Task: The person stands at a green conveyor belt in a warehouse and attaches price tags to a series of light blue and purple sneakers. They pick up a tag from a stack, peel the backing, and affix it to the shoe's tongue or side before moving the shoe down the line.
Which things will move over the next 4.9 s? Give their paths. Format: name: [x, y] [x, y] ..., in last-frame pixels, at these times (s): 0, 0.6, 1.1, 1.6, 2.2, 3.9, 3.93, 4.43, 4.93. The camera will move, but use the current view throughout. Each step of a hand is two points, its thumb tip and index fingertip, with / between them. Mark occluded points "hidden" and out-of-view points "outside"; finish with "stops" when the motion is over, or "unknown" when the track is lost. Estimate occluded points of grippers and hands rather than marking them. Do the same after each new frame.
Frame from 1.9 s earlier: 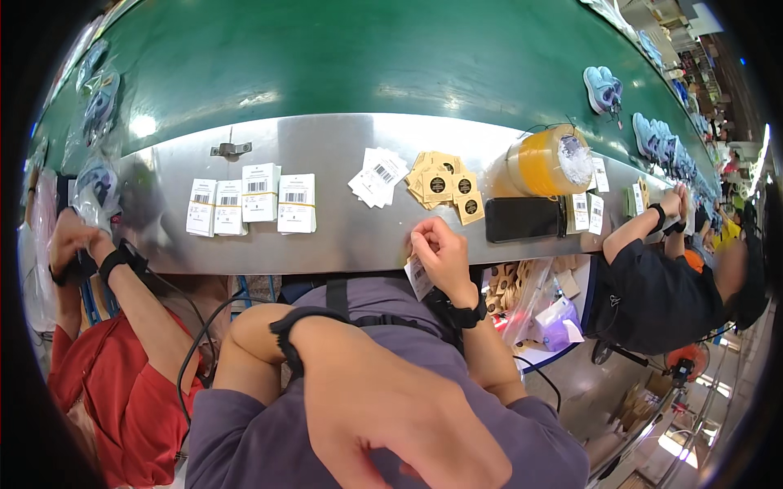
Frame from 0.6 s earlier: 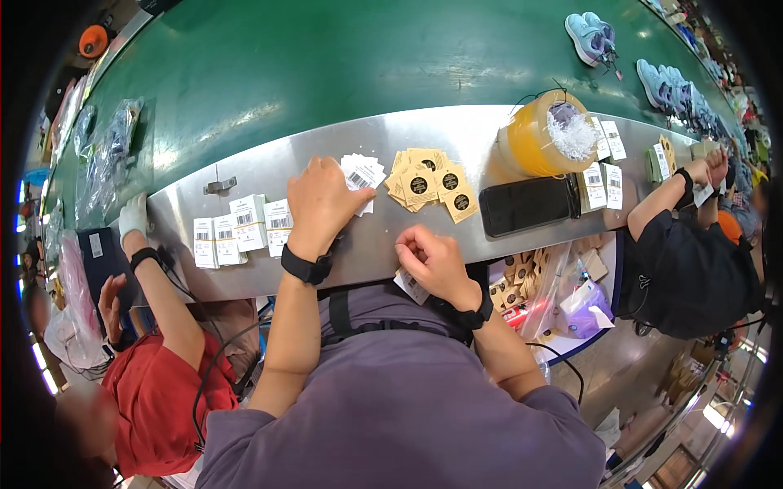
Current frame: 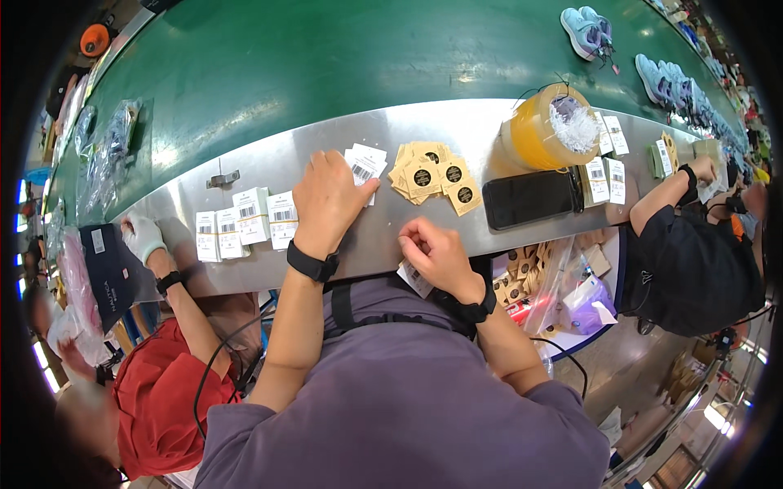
white barcode hang tag with green back: [415, 280] [412, 281] [409, 282] [413, 279] [411, 275] [616, 233] [616, 234] [662, 151] [501, 57]
loose pile of white barcode tags: [363, 171] [360, 168] [341, 136] [342, 118] [344, 174] [346, 194] stops
pair of light blue and purple sneakers: [586, 33] [586, 33] [586, 33] [586, 33] [586, 33] outside outside outside [369, 12]
left hand: [371, 183]/[337, 171] [362, 183]/[336, 170] [349, 147]/[327, 122] [338, 134]/[327, 114] [343, 184]/[343, 153] [545, 33]/[564, 31] [544, 33]/[565, 31] [513, 41]/[512, 27] [409, 1]/outside
right hand: [404, 240]/[408, 238] [403, 239]/[406, 235] [400, 243]/[406, 240] [401, 241]/[406, 239] [406, 234]/[408, 233] [645, 210]/[648, 192] [646, 208]/[648, 191] [674, 111]/[667, 100] [465, 30]/[458, 32]

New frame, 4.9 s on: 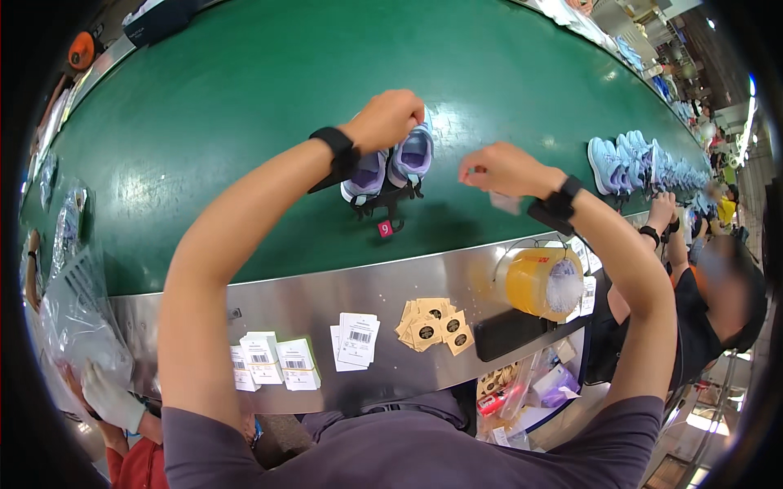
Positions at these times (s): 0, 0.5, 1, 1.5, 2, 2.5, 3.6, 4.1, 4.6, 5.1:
white barcode hang tag with green back: [505, 200] [448, 161] [440, 129] [414, 129] [399, 134] [389, 134] [325, 168] stops
pair of light blue and purple sneakers: [389, 159] [379, 157] [377, 157] [343, 165] stops
tan hang tag with black circle: hidden hidden hidden hidden hidden hidden [471, 350] [468, 337] [465, 327] [462, 343]
left hand: [422, 125]/[418, 121] [412, 120]/[412, 121] [407, 113]/[409, 106] [397, 100]/[400, 96] [393, 108]/[390, 89] [380, 106]/[373, 81] [503, 274]/[505, 265] [433, 374]/[451, 335] [364, 324]/[336, 321] [353, 317]/[334, 318]
right hand: [476, 171]/[467, 169] [437, 127]/[429, 124] [432, 101]/[436, 87] [424, 87]/[415, 83] [401, 97]/[399, 90] [390, 103]/[396, 94] [504, 390]/[502, 375] [451, 368]/[447, 364] [466, 332]/[479, 325] [471, 345]/[474, 345]

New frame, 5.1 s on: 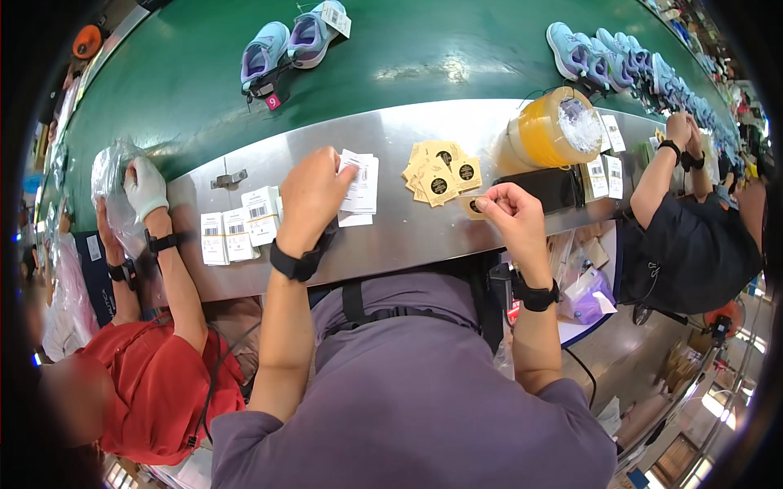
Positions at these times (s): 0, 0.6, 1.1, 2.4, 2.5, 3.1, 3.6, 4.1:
pair of light blue and purple sneakers: [574, 51] [574, 51] [574, 51] [549, 38] [537, 40] [391, 9] [288, 25] [288, 25]
pair of light blue and purple sneakers: [609, 61] [609, 61] [609, 61] [609, 61] [609, 61] [582, 57] [450, 13] [434, 37]
white barcode hang tag with green back: [358, 180] [437, 209] [423, 196] [610, 200] [644, 179] hidden hidden hidden
tan hang tag with black circle: [473, 207] [458, 200] [433, 201] [623, 210] [648, 167] hidden hidden hidden
left hand: [352, 169]/[332, 173] [423, 196]/[419, 186] [413, 188]/[406, 180] [572, 74]/[569, 68] [574, 86]/[571, 76] [416, 33]/[404, 23] outside [452, 15]/[452, 18]
right hand: [482, 201]/[486, 203] [464, 186]/[461, 184] [446, 192]/[445, 186] [634, 175]/[632, 167] [662, 138]/[655, 131] [592, 77]/[600, 74] [474, 22]/[494, 23] [512, 21]/[506, 24]

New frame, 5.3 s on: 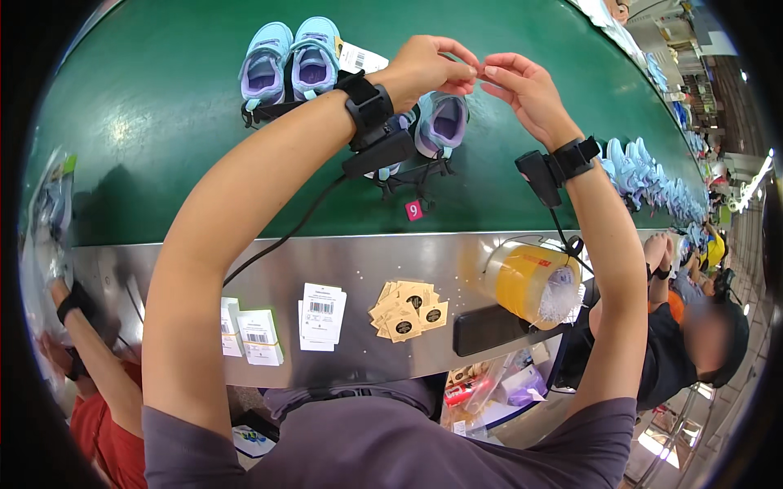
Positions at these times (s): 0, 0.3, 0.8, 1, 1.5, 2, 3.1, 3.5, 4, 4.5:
white barcode hang tag: hidden hidden hidden hidden hidden hidden [333, 291] [334, 288] [406, 351] [406, 357]
tan hang tag with black circle: hidden hidden hidden hidden hidden hidden [416, 314] [420, 318] [417, 340] [419, 355]
left hand: [476, 72]/[473, 61] [472, 83]/[465, 56] [453, 82]/[449, 60] [444, 82]/[444, 52] [507, 184]/[527, 150] [545, 295]/[574, 276] [335, 283]/[305, 281] [336, 277]/[319, 278] [395, 349]/[391, 343] [401, 348]/[397, 340]
right hand: [492, 65]/[484, 60] [481, 65]/[474, 60] [461, 69]/[461, 61] [460, 73]/[460, 65] [604, 242]/[602, 232] [595, 306]/[601, 299] [426, 319]/[432, 317] [429, 323]/[431, 321] [425, 340]/[418, 333] [429, 361]/[430, 355]

